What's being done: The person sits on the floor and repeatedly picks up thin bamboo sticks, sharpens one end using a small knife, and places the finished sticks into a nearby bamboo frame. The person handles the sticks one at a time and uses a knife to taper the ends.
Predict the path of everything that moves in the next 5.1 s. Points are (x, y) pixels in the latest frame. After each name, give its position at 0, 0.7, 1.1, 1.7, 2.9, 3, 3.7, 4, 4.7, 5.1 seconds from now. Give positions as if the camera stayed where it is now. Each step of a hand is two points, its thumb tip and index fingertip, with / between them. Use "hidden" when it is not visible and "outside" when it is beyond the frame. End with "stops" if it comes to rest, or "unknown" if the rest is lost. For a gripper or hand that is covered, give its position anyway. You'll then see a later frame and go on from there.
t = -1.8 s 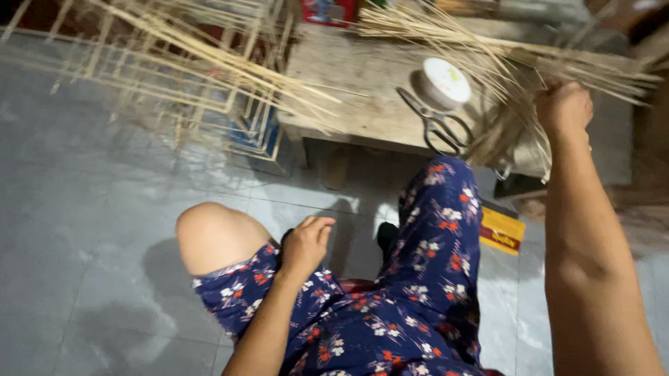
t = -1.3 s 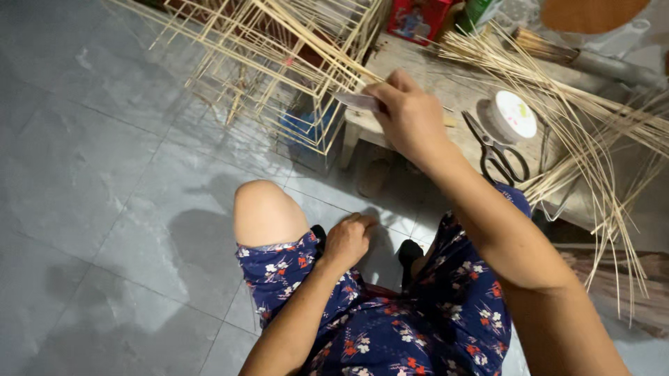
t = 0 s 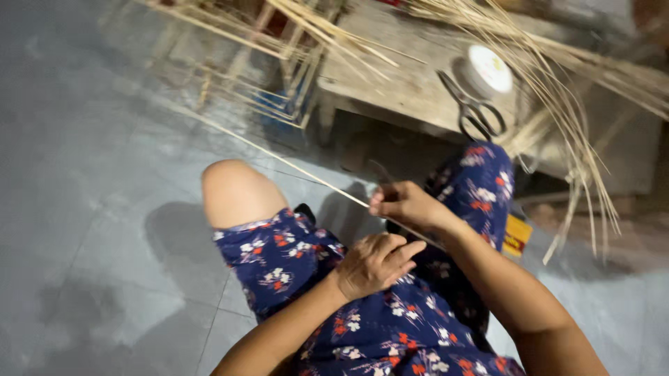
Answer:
small knife with wooden handle: (402, 204) (453, 222) (457, 257) (449, 258) (443, 254) (436, 250) (403, 237) (410, 254) (410, 247) (401, 240)
thin bamboo stick: (298, 169) (434, 208) (433, 212) (426, 217) (421, 212) (417, 211) (397, 212) (329, 218) (378, 187) (204, 141)
left hand: (408, 262)/(415, 243) (424, 217)/(430, 202) (423, 223)/(427, 206) (420, 224)/(425, 208) (401, 221)/(418, 207) (403, 217)/(411, 207) (397, 213)/(395, 207) (306, 215)/(303, 216) (367, 194)/(371, 189) (260, 161)/(265, 164)
right hand: (372, 210)/(373, 207) (464, 212)/(428, 188) (475, 247)/(436, 206) (461, 248)/(434, 210) (450, 238)/(432, 211) (441, 234)/(424, 207) (405, 233)/(393, 210) (378, 216)/(371, 208) (373, 206)/(366, 199) (369, 212)/(364, 208)

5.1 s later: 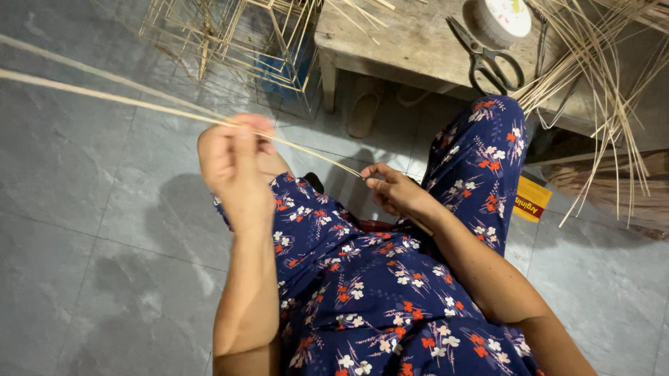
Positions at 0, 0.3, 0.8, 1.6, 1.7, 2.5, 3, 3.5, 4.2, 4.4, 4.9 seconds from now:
small knife with wooden handle: (402, 211) (405, 211) (404, 209) (393, 177) (364, 177) outside (643, 72) (565, 106) (401, 179) (405, 169) (426, 160)
thin bamboo stick: (188, 113) (182, 139) (182, 154) (182, 111) (168, 106) (253, 151) (242, 144) (189, 94) (197, 104) (359, 163) (397, 144)
split bamboo strip: (157, 92) (115, 127) (110, 149) (157, 97) (160, 96) outside hidden hidden hidden hidden hidden
left hand: (244, 130)/(250, 134) (153, 135)/(168, 135) (107, 152)/(127, 152) (227, 126)/(212, 114) (236, 128)/(223, 117) (200, 130)/(180, 116) (211, 133)/(186, 114) (254, 118)/(238, 101) (181, 98)/(161, 77) (246, 123)/(234, 97) (379, 207)/(384, 202)
right hand: (369, 183)/(363, 180) (371, 182)/(366, 179) (372, 177)/(368, 174) (377, 172)/(373, 158) (349, 184)/(347, 165) outside (632, 73)/(644, 71) (456, 150)/(435, 126) (376, 194)/(373, 183) (378, 180)/(374, 179) (394, 159)/(389, 166)

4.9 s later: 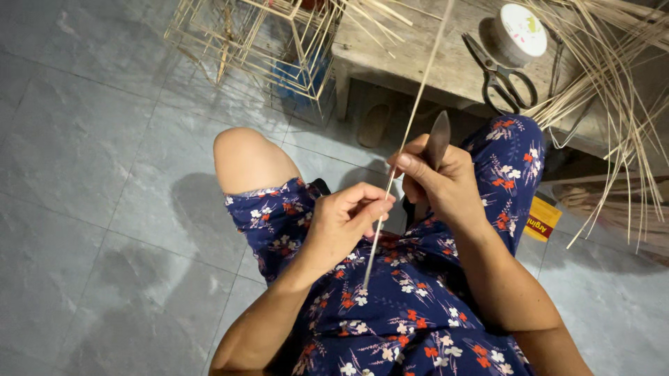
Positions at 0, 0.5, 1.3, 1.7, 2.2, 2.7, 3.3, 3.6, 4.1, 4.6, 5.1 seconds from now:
small knife with wooden handle: (434, 157) (451, 152) (552, 128) (613, 135) (524, 152) (385, 204) (412, 171) (469, 132) (405, 157) (488, 121) (437, 131)
thin bamboo stick: (406, 141) (425, 138) (473, 144) (494, 142) (321, 140) (411, 158) (432, 139) (453, 133) (425, 130) (396, 151) (272, 136)
left hand: (386, 202)/(391, 198) (390, 193)/(393, 191) (340, 224)/(344, 218) (249, 229)/(253, 224) (286, 201)/(293, 193) (339, 215)/(347, 208) (318, 231)/(325, 224) (286, 236)/(293, 229) (353, 212)/(362, 194) (273, 228)/(287, 220) (220, 229)/(234, 217)
right hand: (403, 156)/(397, 162) (422, 152)/(414, 158) (532, 115)/(520, 119) (599, 111)/(606, 105) (552, 136)/(505, 111) (379, 210)/(366, 186) (419, 171)/(417, 153) (466, 138)/(466, 122) (405, 165)/(403, 149) (484, 110)/(487, 101) (441, 147)/(440, 121)

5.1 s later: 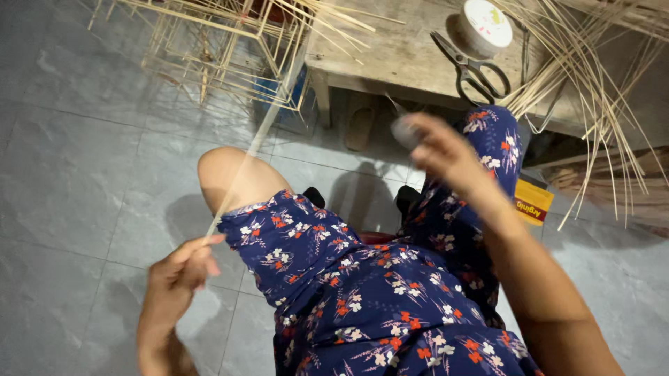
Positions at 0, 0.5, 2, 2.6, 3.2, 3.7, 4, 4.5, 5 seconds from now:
small knife with wooden handle: (413, 136) (430, 206) outside (316, 22) (317, 24) outside (362, 123) (367, 173) (373, 182)
thin bamboo stick: (251, 155) (341, 221) hidden hidden hidden hidden hidden hidden hidden
thin bamboo stick: hidden hidden hidden hidden outside outside (234, 58) (213, 88) (276, 121)
left hand: (207, 253)/(220, 239) (304, 231)/(321, 214) (321, 170)/(325, 165) (314, 175)/(319, 170) (317, 177)/(322, 170) (318, 176)/(321, 169) (317, 163)/(311, 137) (204, 97)/(207, 73) (193, 96)/(184, 65)
right hand: (419, 152)/(415, 126) (410, 206)/(389, 187) outside (283, 18)/(285, 2) (288, 12)/(292, 4) (299, 4)/(301, 7) (338, 124)/(335, 112) (355, 176)/(360, 173) (365, 187)/(368, 183)

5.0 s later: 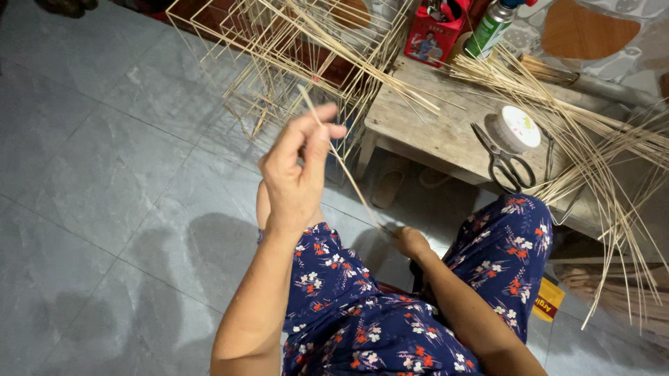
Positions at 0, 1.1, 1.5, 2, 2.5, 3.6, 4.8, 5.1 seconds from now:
small knife with wooden handle: (399, 236) (471, 262) (468, 262) (467, 264) (464, 266) (453, 271) (447, 266) (437, 272)
thin bamboo stick: (340, 162) (447, 220) (444, 221) (444, 220) (447, 214) (447, 219) (431, 221) (420, 204)
left hand: (323, 131)/(326, 109) (434, 230)/(447, 211) (433, 232)/(448, 209) (431, 233)/(447, 208) (425, 233)/(451, 204) (430, 229)/(450, 204) (429, 218)/(422, 211) (422, 212)/(414, 208)
right hand: (391, 239)/(394, 236) (475, 256)/(458, 213) (472, 257)/(456, 214) (471, 257)/(454, 215) (466, 258)/(454, 216) (454, 256)/(452, 216) (444, 251)/(433, 219) (419, 236)/(413, 214)

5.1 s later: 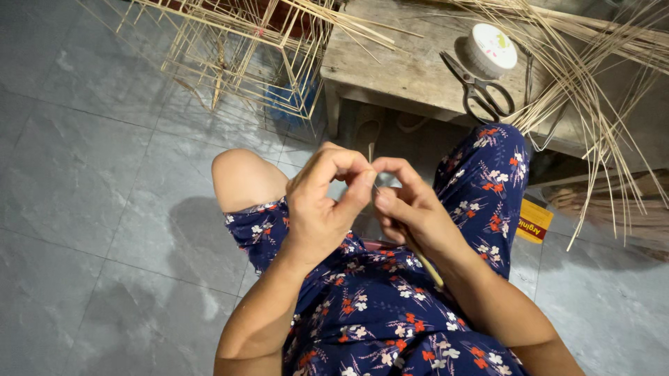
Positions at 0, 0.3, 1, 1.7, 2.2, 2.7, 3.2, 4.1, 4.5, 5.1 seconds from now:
small knife with wooden handle: (402, 230) (395, 220) (393, 219) (500, 149) (541, 130) (438, 210) (405, 213) (408, 231) stops
thin bamboo stick: (371, 162) (389, 158) (269, 111) (425, 162) (475, 117) (284, 171) (256, 219) (371, 190) stops
left hand: (369, 171)/(359, 168) (349, 169)/(326, 124) (295, 122)/(301, 107) (354, 194)/(332, 151) (321, 189)/(320, 184) (109, 220)/(110, 214) (193, 232)/(193, 224) (371, 196)/(364, 179) (368, 194)/(362, 179) (362, 191)/(362, 175)
right hand: (378, 196)/(371, 173) (369, 188)/(361, 171) (362, 194)/(358, 183) (517, 124)/(465, 119) (576, 96)/(528, 90) (421, 182)/(392, 171) (394, 190)/(361, 183) (405, 215)/(382, 178) (402, 216)/(380, 178) (399, 213)/(379, 178)

